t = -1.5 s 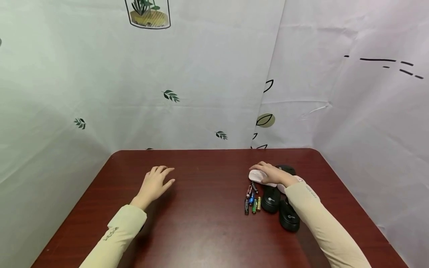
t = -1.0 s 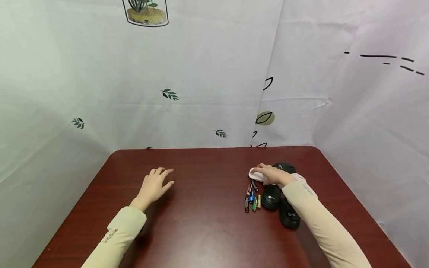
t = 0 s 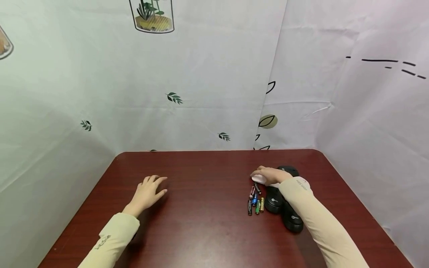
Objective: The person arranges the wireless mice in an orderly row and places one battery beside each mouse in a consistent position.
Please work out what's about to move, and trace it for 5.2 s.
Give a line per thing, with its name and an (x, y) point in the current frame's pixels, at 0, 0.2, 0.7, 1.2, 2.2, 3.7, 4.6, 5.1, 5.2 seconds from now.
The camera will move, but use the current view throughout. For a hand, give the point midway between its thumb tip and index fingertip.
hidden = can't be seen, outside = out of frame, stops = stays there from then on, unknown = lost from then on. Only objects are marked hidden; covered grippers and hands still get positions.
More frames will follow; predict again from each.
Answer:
flat white wireless mouse: (263, 180) (262, 179) (257, 175) (241, 171) (191, 180) (174, 187) (178, 185) stops
left hand: (162, 186) (159, 186) (153, 188) unknown
right hand: (257, 182) (256, 181) (251, 175) (230, 168) (180, 173) (168, 182) (178, 172) (186, 169) (188, 169)

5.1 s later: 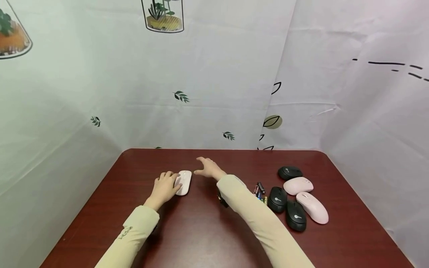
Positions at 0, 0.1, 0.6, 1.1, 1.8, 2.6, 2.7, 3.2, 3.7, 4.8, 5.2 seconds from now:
long pale pink wireless mouse: (312, 208) (312, 208) (312, 208) (312, 208) (312, 208) (312, 208) (312, 208) (313, 208) (313, 209) (288, 181) (271, 172)
right hand: (191, 167) (194, 166) (209, 163) (242, 152) (286, 162) (300, 202) (301, 203) (303, 204) (304, 205) (279, 173) (263, 164)

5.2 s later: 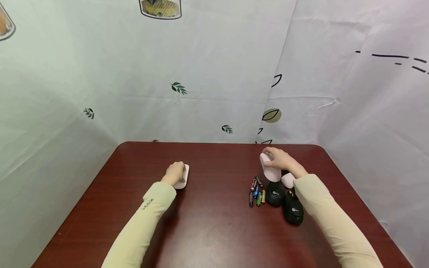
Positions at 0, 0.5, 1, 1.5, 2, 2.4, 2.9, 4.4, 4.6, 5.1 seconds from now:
long pale pink wireless mouse: (270, 167) (248, 163) (228, 165) (217, 169) (214, 173) stops
right hand: (262, 159) (239, 153) (219, 157) (208, 161) (203, 164) (204, 167) (204, 169) (216, 160) (220, 158) (241, 155)

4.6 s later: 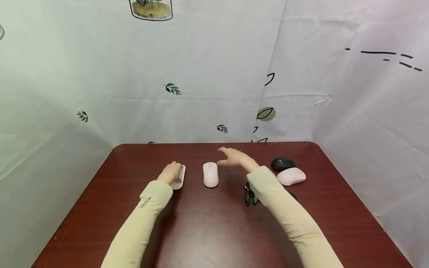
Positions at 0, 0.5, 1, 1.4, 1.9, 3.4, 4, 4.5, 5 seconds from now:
left hand: (177, 177) (176, 178) (177, 180) (182, 174) (197, 170) (212, 178) stops
right hand: (215, 158) (236, 154) (258, 152) (269, 153) (275, 151) (277, 163) stops

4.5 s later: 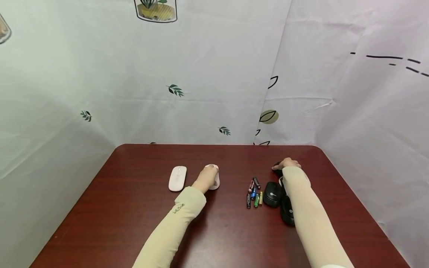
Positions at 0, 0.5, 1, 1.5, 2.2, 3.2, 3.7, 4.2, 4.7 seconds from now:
black wireless mouse: (284, 168) (283, 167) (279, 160) (263, 154) (242, 167) (240, 177) stops
right hand: (280, 167) (279, 165) (274, 156) (256, 152) (236, 167) (234, 177) stops

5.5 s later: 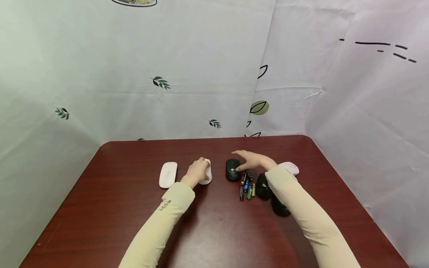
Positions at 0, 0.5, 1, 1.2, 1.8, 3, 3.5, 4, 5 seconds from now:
rounded pale pink wireless mouse: (286, 170) (286, 170) (286, 170) (286, 170) (286, 170) (284, 172) (283, 171) (283, 169) (239, 162)
left hand: (206, 174) (206, 167) (194, 164) (189, 166) (172, 169) (165, 177) stops
right hand: (231, 162) (239, 157) (251, 157) (258, 159) (280, 162) (279, 170) (278, 169) (279, 167) (233, 162)

